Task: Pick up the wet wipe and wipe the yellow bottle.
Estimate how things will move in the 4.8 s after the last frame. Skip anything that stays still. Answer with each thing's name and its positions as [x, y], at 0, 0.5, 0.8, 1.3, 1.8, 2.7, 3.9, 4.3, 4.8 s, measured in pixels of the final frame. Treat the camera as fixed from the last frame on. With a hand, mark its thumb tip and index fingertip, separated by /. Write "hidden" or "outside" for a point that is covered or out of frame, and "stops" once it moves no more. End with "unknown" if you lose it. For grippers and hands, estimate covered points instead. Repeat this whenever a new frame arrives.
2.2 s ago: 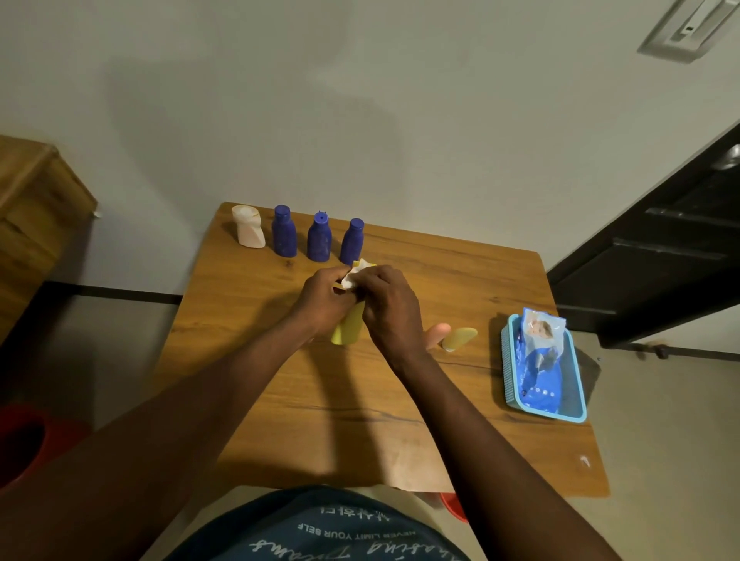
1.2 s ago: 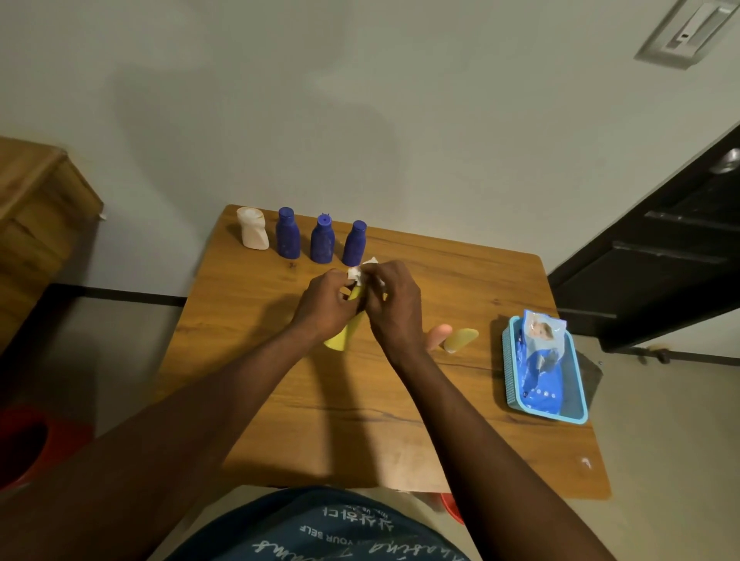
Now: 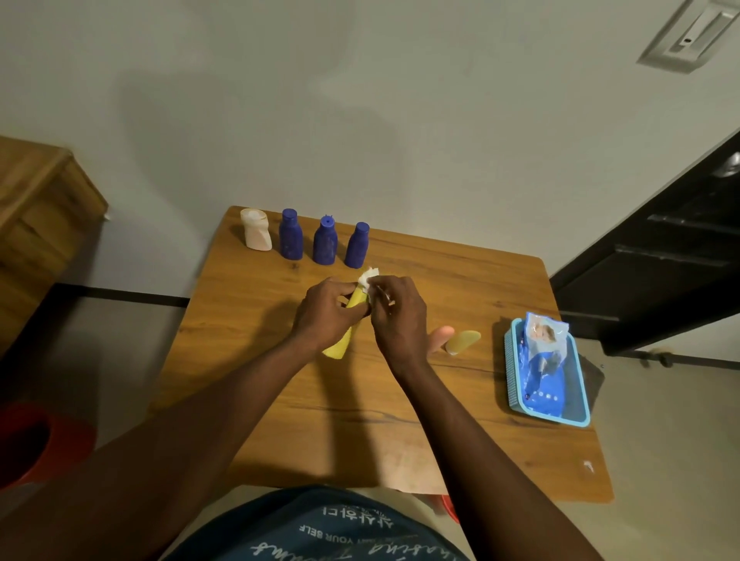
yellow bottle: [350, 317] [355, 317] [352, 315] [350, 310] [341, 308] [334, 302] [330, 313] [339, 319] [343, 326]
white wet wipe: [368, 279] [369, 276] [362, 277] [372, 278] [348, 300] [322, 329] [342, 324] [362, 300] [362, 298]
left hand: [369, 303]/[366, 295] [371, 294]/[373, 286] [366, 293]/[367, 284] [363, 282]/[365, 279] [349, 275]/[346, 274] [336, 274]/[332, 277] [336, 281]/[332, 284] [347, 284]/[351, 290] [362, 278]/[369, 284]
right hand: [375, 296]/[372, 283] [381, 294]/[373, 281] [377, 293]/[368, 283] [375, 292]/[371, 278] [359, 321]/[346, 306] [340, 349]/[323, 335] [356, 330]/[344, 319] [370, 301]/[362, 292] [368, 298]/[361, 290]

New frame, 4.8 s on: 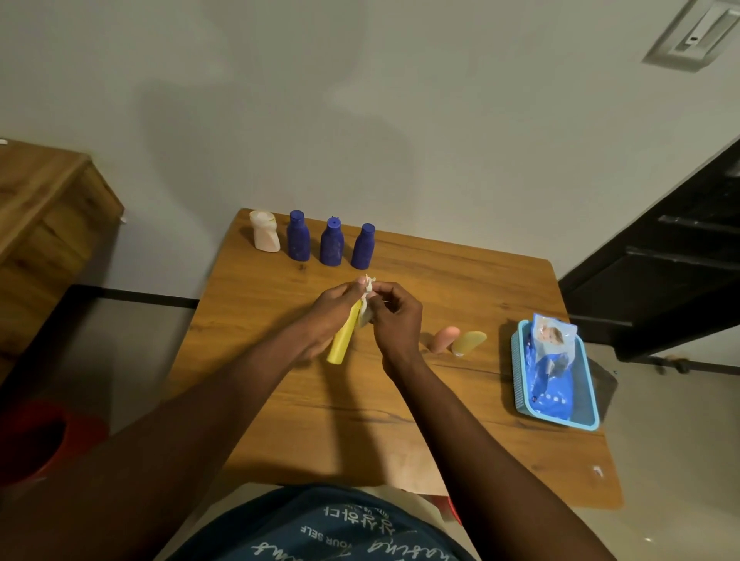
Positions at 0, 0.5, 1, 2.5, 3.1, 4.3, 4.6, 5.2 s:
yellow bottle: [348, 324] [344, 314] [345, 317] [337, 308] [326, 297] [327, 297] [352, 314] [358, 316]
white wet wipe: [367, 296] [366, 280] [370, 281] [342, 297] [325, 320] [340, 322] [364, 283] [374, 277]
left hand: [366, 276]/[374, 283] [358, 268]/[370, 280] [361, 273]/[372, 286] [332, 256]/[349, 278] [304, 259]/[328, 281] [309, 254]/[335, 272] [350, 266]/[369, 282] [375, 304]/[368, 273]
right hand: [372, 296]/[366, 289] [376, 288]/[368, 278] [380, 291]/[372, 280] [351, 318]/[335, 301] [346, 336]/[330, 326] [349, 325]/[338, 319] [374, 285]/[367, 277] [379, 281]/[369, 276]

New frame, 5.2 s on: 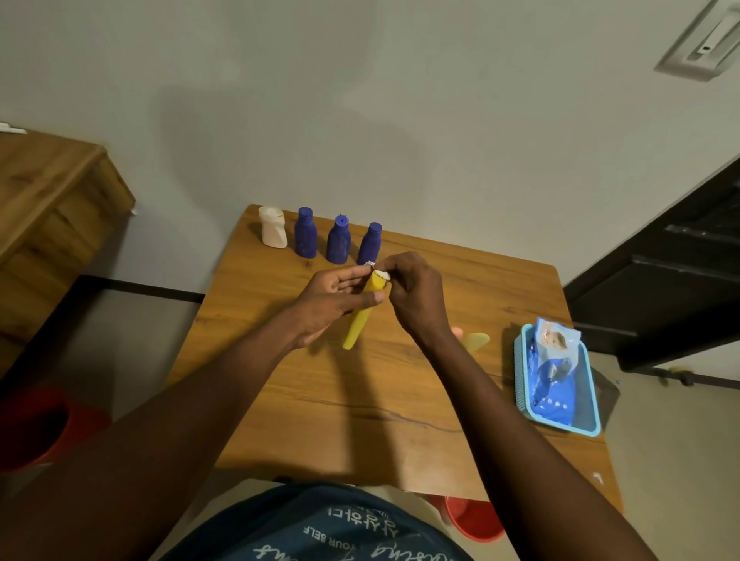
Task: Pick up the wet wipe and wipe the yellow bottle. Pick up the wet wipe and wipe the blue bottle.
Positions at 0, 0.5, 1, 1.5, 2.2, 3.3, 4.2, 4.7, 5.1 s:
yellow bottle: [363, 311] [361, 306] [387, 303] [390, 314] [419, 313] [426, 330] stops
white wet wipe: [380, 273] [375, 265] [402, 287] [410, 313] [443, 306] [451, 306] [443, 267] [409, 253] [404, 255]
left hand: [381, 300]/[374, 270] [381, 295]/[372, 265] [399, 282]/[399, 262] [409, 289]/[410, 276] [430, 311]/[436, 290] [435, 327]/[435, 307] [407, 261]/[409, 239] [381, 234]/[374, 211] [376, 234]/[376, 230]
right hand: [385, 277]/[375, 272] [386, 278]/[374, 266] [408, 284]/[401, 269] [415, 309]/[411, 300] [454, 299]/[444, 290] [463, 297]/[453, 289] [454, 257]/[444, 251] [420, 243]/[411, 239] [413, 245]/[406, 240]

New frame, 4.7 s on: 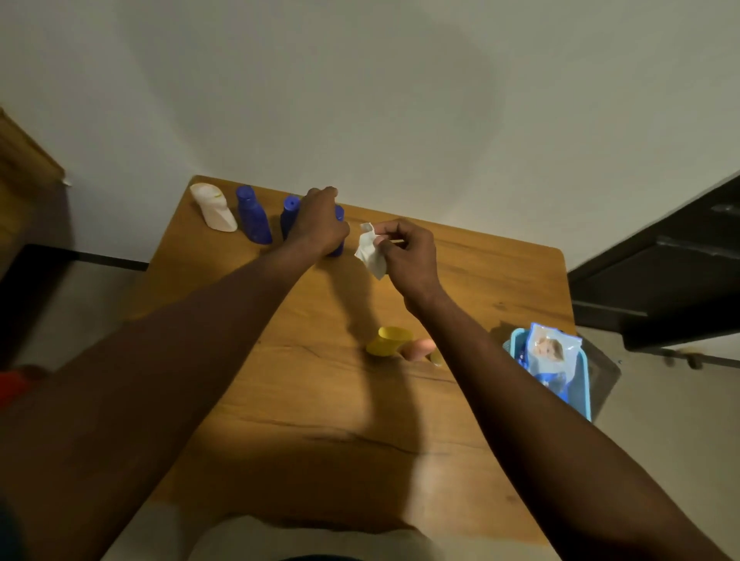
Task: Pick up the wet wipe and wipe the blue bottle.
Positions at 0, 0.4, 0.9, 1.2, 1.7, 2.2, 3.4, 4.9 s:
white wet wipe: [370, 251] [365, 251] [355, 254] [314, 306] [296, 371] [290, 368] [303, 389] [270, 385]
blue bottle: [336, 231] [336, 232] [324, 258] [304, 320] [283, 358] [282, 355] [290, 365] [293, 352]
left hand: [339, 222]/[331, 191] [334, 221]/[335, 214] [323, 240]/[318, 233] [298, 296]/[290, 293] [280, 350]/[268, 354] [279, 348]/[266, 350] [273, 351]/[257, 347] [272, 352]/[254, 358]
right hand: [383, 238]/[372, 232] [376, 239]/[368, 233] [369, 244]/[358, 232] [331, 300]/[315, 288] [301, 370]/[295, 355] [302, 366]/[292, 351] [310, 382]/[309, 371] [290, 379]/[281, 374]

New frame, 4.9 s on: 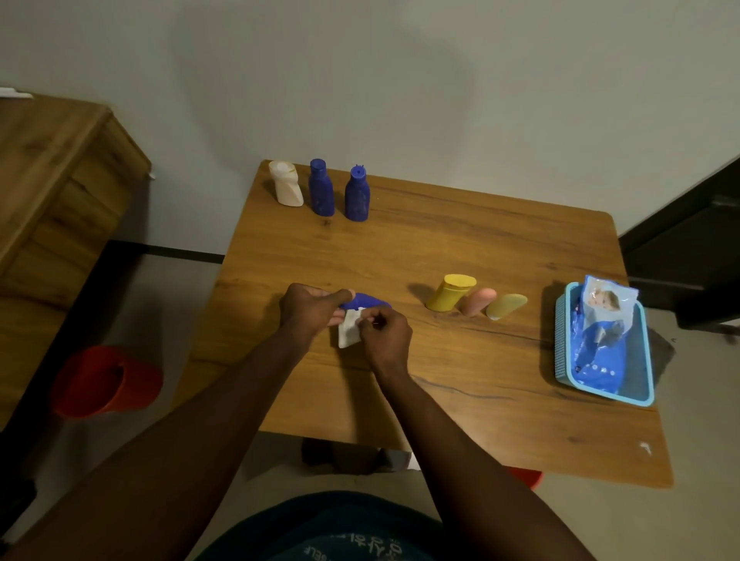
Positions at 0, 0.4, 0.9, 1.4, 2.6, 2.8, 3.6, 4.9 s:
white wet wipe: [350, 327] [365, 305] [375, 311] [381, 338] [379, 340] [382, 340] [370, 356] [377, 332]
blue bottle: [365, 303] [352, 309] [365, 311] [372, 322] [375, 323] [374, 328] stops
left hand: [354, 295]/[337, 303] [355, 299]/[339, 301] [367, 306]/[361, 290] [375, 327]/[383, 307] [377, 325]/[386, 309] [370, 322]/[390, 312] [366, 320]/[372, 314] [371, 324]/[382, 318]
right hand: [367, 322]/[359, 318] [372, 308]/[365, 299] [386, 316]/[376, 300] [391, 331]/[379, 319] [392, 324]/[381, 315] [391, 331]/[378, 320] [382, 344]/[375, 336] [381, 331]/[367, 315]

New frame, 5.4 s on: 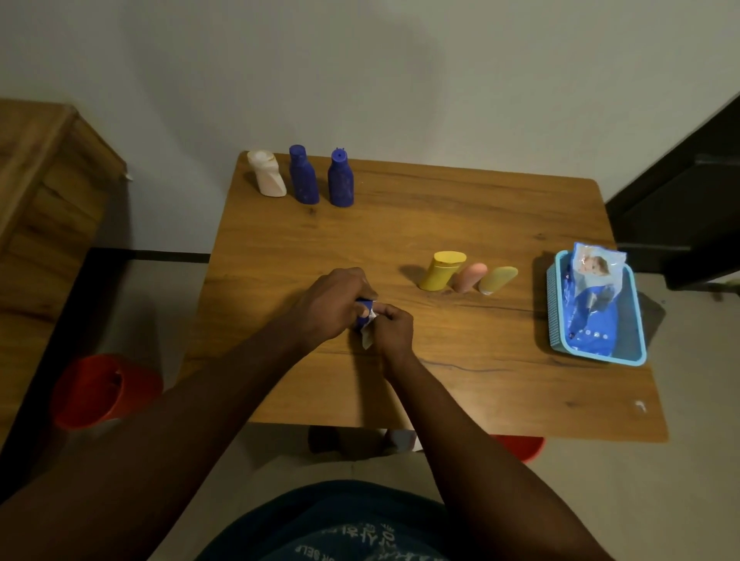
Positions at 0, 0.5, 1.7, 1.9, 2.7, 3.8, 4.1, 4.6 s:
white wet wipe: [368, 329] [372, 321] [369, 323] [366, 320] [369, 311] [368, 306] [365, 323] [366, 328]
left hand: [364, 308]/[375, 300] [355, 309]/[379, 295] [361, 296]/[364, 291] [359, 298]/[363, 296] [359, 300]/[362, 306] stops
right hand: [371, 323]/[360, 312] [378, 319]/[364, 305] [373, 318]/[366, 302] [367, 312]/[361, 299] [369, 316]/[360, 296] [360, 312]/[356, 299] [366, 338]/[368, 302] [366, 340]/[365, 311]

